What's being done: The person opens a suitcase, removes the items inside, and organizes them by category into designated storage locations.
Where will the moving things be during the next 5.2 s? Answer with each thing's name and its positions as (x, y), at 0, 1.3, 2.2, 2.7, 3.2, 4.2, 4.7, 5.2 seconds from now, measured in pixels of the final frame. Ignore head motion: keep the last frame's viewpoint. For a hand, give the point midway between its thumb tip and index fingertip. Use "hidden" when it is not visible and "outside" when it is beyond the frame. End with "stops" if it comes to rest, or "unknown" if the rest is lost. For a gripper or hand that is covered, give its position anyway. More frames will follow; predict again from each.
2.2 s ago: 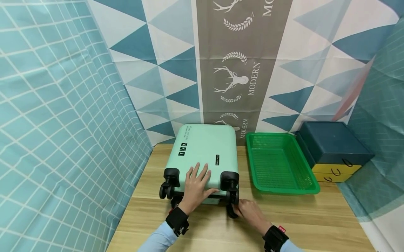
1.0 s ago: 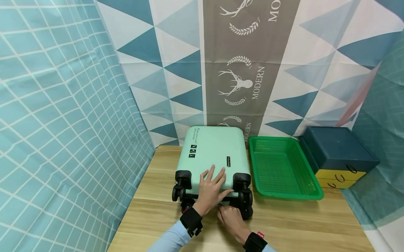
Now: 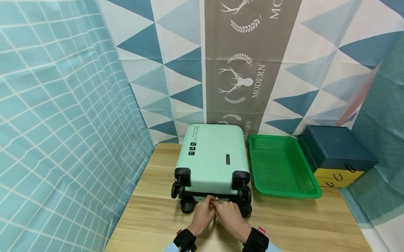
left hand: (212, 204) (189, 203) (179, 204) (172, 196) (172, 186) (197, 174) (219, 184) (215, 180)
right hand: (210, 208) (208, 182) (211, 184) (212, 183) (212, 184) (232, 182) (240, 180) (239, 175)

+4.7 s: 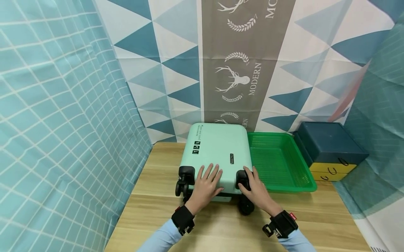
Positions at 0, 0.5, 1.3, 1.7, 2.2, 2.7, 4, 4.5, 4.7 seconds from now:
mint green suitcase: (217, 163) (212, 162) (204, 153) (200, 155) (193, 156) (186, 157) (187, 166) stops
left hand: (219, 180) (214, 176) (182, 169) (175, 172) (160, 169) (140, 174) (136, 189) (190, 164) (201, 160)
right hand: (239, 176) (238, 171) (193, 146) (195, 161) (219, 186) (223, 198) (226, 198) (225, 198) (225, 190)

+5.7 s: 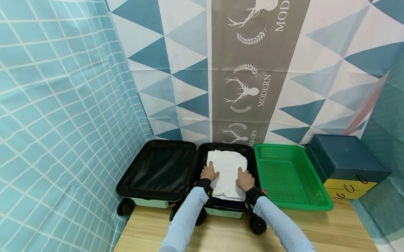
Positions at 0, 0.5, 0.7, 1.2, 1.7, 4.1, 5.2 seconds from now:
folded white garment: (227, 174) (227, 173) (226, 170) (230, 170) (246, 162) (285, 181) (285, 181)
folded red garment: hidden hidden (228, 185) (228, 185) (228, 185) (228, 185) (219, 174)
left hand: (212, 170) (211, 172) (213, 168) (215, 164) (229, 157) (244, 177) (211, 177)
right hand: (237, 177) (235, 178) (237, 173) (242, 171) (259, 162) (279, 186) (234, 180)

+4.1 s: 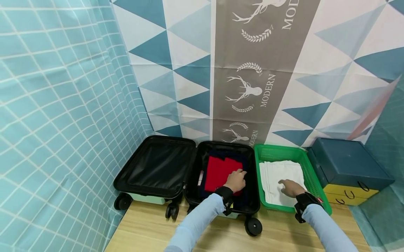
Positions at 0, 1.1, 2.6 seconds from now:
folded red garment: (223, 174) (225, 176) (233, 172)
left hand: (242, 177) (210, 176) (221, 173)
right hand: (278, 189) (232, 180) (242, 174)

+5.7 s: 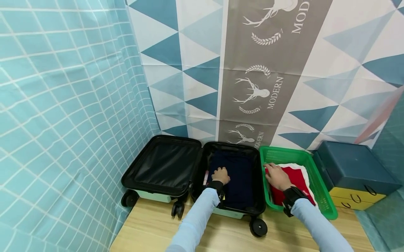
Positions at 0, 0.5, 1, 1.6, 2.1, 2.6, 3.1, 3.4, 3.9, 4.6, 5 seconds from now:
folded navy garment: (232, 178) (231, 177) (232, 174) (235, 172) (233, 172) (233, 177) (237, 184) (244, 189) (259, 180) (283, 168) (292, 167)
left hand: (224, 174) (216, 176) (215, 180) (217, 179) (220, 179) (222, 179) (223, 176) (227, 173) (244, 170) (271, 171) (277, 177)
right hand: (263, 172) (240, 174) (241, 184) (240, 182) (243, 178) (249, 175) (251, 172) (256, 170) (271, 168) (300, 171) (306, 180)

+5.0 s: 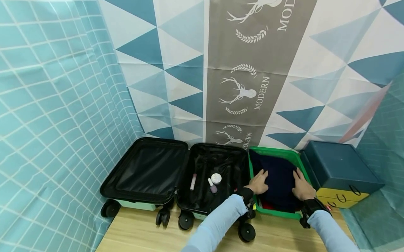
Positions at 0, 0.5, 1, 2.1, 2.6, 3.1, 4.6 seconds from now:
left hand: (265, 180) (268, 190) (269, 205) (267, 211) (266, 211) (261, 207) (235, 221)

